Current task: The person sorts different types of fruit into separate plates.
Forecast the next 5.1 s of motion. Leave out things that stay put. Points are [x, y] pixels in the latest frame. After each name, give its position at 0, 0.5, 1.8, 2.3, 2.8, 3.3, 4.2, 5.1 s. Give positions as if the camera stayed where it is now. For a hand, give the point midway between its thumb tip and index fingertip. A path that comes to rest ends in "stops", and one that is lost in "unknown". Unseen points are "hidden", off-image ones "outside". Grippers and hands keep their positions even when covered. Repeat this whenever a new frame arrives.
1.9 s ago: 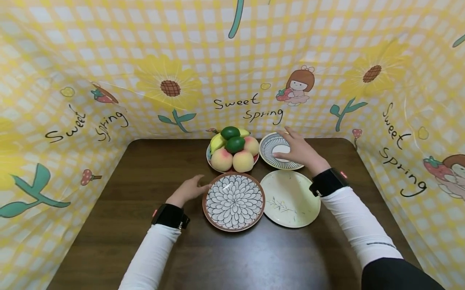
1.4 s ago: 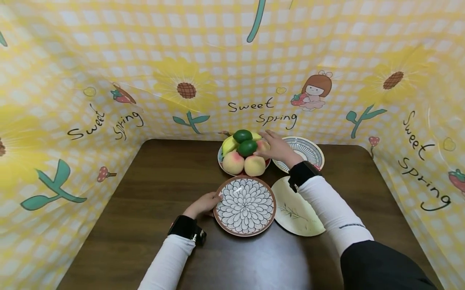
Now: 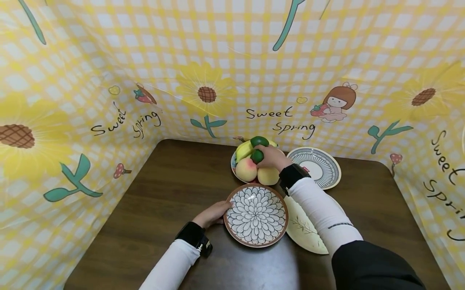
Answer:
green lime: [258, 155] [258, 155] [261, 153] [260, 160] [256, 181] [253, 214] [254, 227] [254, 227]
right hand: [247, 156] [248, 156] [250, 153] [249, 160] [245, 182] [241, 214] [242, 227] [241, 226]

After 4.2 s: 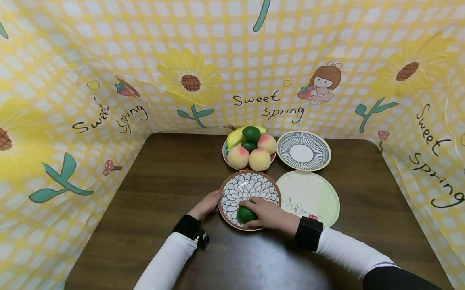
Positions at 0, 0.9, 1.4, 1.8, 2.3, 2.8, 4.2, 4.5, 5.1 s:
green lime: [251, 134] [251, 134] [251, 134] [251, 134] [249, 135] [248, 138] [261, 162] [261, 181] [261, 200]
right hand: [235, 215] [234, 214] [235, 172] [239, 140] [238, 135] [237, 137] [248, 162] [250, 180] [252, 198]

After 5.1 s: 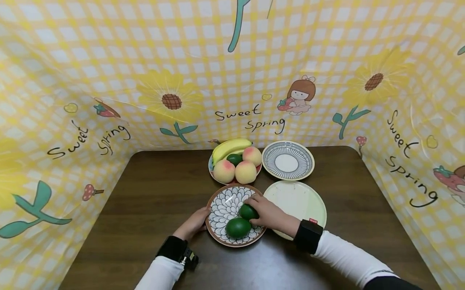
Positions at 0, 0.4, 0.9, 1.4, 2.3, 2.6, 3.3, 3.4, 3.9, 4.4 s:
right hand: [240, 211] [240, 212] [241, 209] [238, 173] [230, 156] [225, 160] stops

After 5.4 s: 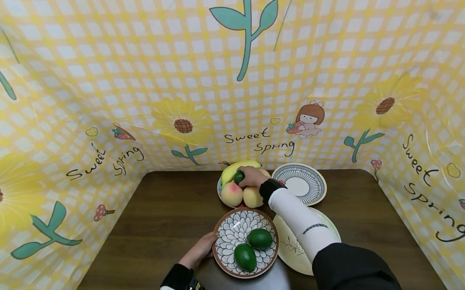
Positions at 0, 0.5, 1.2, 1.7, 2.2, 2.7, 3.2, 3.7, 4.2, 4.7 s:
green lime: [240, 176] [238, 176] [238, 175] [238, 178] [238, 190] [239, 201] [240, 217] [239, 227] stops
right hand: [231, 177] [228, 176] [228, 174] [227, 179] [227, 189] [228, 202] [229, 218] [228, 227] stops

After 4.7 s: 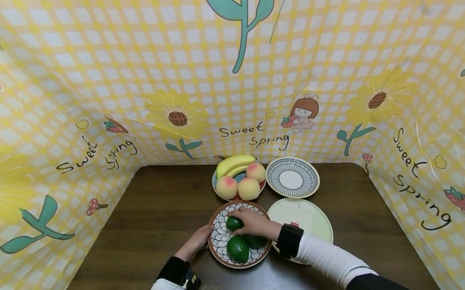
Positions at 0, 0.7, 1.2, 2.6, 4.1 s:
left hand: [208, 226] [209, 226] [209, 226] [209, 225] [224, 181]
right hand: [223, 224] [221, 223] [227, 216] [322, 228] [322, 230]

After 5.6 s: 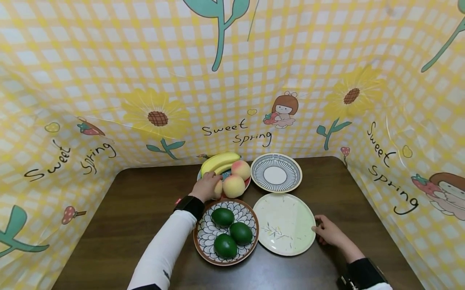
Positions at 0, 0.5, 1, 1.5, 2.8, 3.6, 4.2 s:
yellow-pink peach: [216, 188] [214, 186] [212, 184] [211, 180] [266, 180] [295, 208] [302, 223]
left hand: [214, 186] [212, 184] [209, 182] [208, 177] [264, 180] [291, 208] [297, 221]

